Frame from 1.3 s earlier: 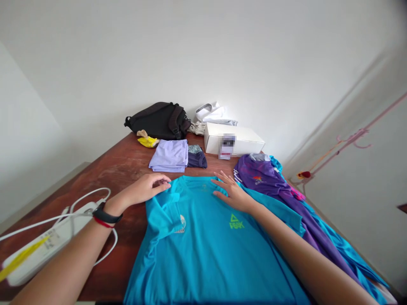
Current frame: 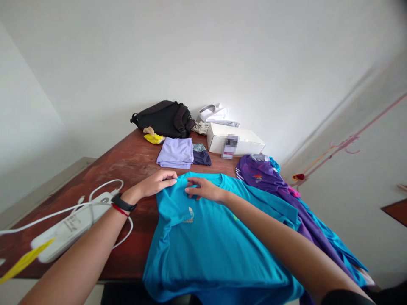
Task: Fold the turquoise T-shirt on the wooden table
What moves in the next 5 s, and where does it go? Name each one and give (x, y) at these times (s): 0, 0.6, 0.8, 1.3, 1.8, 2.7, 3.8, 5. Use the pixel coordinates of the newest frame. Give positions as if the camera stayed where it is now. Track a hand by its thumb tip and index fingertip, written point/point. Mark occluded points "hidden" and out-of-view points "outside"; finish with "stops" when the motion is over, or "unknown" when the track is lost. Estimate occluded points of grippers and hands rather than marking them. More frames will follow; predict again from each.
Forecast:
turquoise T-shirt: (215, 239) (215, 239) (215, 240) (214, 242) (213, 242) (214, 241) (218, 248) (217, 248)
left hand: (179, 181)/(175, 187) (182, 182)/(182, 182) (182, 183)/(182, 180) (183, 184)/(181, 185) (185, 182)/(181, 181) (174, 172)/(168, 177) (153, 236)/(164, 221) (166, 230)/(174, 225)
right hand: (184, 191)/(183, 183) (190, 176)/(193, 181) (196, 179)/(197, 187) (196, 197)/(198, 197) (196, 211)/(193, 205) (196, 202)/(202, 204) (192, 186)/(193, 186) (193, 197)/(192, 189)

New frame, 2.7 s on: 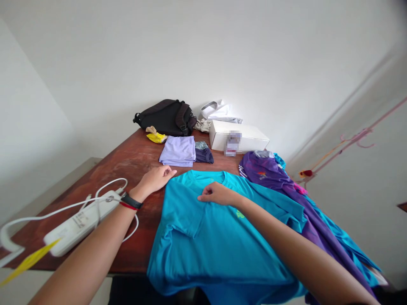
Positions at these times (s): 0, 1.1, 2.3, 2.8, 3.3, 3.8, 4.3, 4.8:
left hand: (176, 170)/(170, 174) (156, 232)/(167, 217) (169, 226)/(177, 222) (172, 249)/(175, 244) (166, 238)/(180, 195) (158, 251)/(177, 193) (167, 237)/(180, 187) (270, 236)/(266, 220)
right hand: (198, 199)/(204, 201) (194, 183)/(195, 183) (195, 194)/(194, 186) (200, 200)/(197, 191) (182, 252)/(177, 215) (183, 262)/(181, 210) (267, 203)/(262, 194) (298, 206)/(296, 207)

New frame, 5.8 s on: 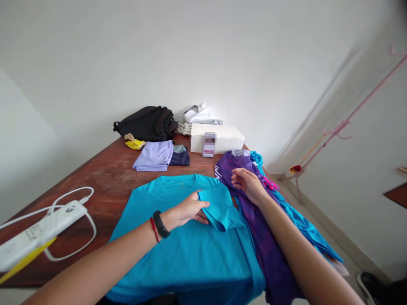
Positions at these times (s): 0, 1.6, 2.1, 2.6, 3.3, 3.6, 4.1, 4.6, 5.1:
left hand: (214, 203)/(211, 195) (257, 202)/(247, 164) (238, 217)/(230, 189) (239, 224)/(231, 189) (271, 274)/(264, 231) (267, 264)/(254, 219) (250, 249)/(250, 239) (254, 252)/(250, 253) (256, 236)/(252, 237)
right hand: (234, 171)/(232, 173) (240, 181)/(245, 190) unknown

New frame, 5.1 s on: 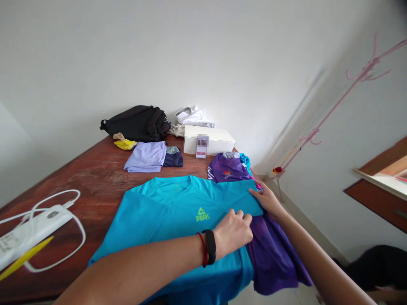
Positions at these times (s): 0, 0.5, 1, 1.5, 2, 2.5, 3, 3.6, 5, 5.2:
left hand: (247, 231)/(243, 233) (246, 225)/(242, 227) (242, 226)/(243, 227) (250, 247)/(241, 212) (229, 214)/(232, 209) (208, 190)/(208, 187) unknown
right hand: (249, 188)/(250, 180) (249, 188)/(250, 180) (248, 187)/(250, 179) (244, 181)/(245, 173) (229, 180)/(229, 168) (220, 188)/(216, 181) (229, 234)/(224, 220) (237, 230)/(234, 231) (196, 200)/(192, 188) (203, 179)/(203, 176)

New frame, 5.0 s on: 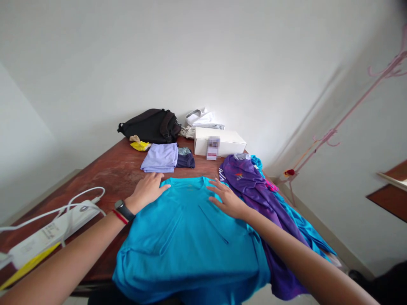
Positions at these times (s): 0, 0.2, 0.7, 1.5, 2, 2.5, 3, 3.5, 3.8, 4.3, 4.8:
turquoise T-shirt: (191, 239) (191, 239) (191, 235) (188, 230) (190, 240) (188, 246) (189, 243) (185, 243) (182, 242) (181, 239) (182, 238)
left hand: (170, 185)/(165, 180) (165, 183)/(156, 186) (163, 180)/(159, 182) (161, 232)/(167, 209) (159, 247)/(166, 221) (214, 285)/(209, 285) (219, 254)/(209, 266) (203, 244)/(197, 259) (208, 290)/(196, 254) (190, 245)/(192, 254) (199, 244)/(194, 250)
right hand: (210, 200)/(205, 188) (215, 180)/(214, 176) (214, 177)/(216, 179) (227, 212)/(225, 211) (259, 300)/(251, 290) (250, 272)/(238, 272) (227, 256)/(214, 231) (210, 263)/(203, 248) (207, 237)/(205, 230) (201, 260)/(197, 233) (211, 256)/(194, 238)

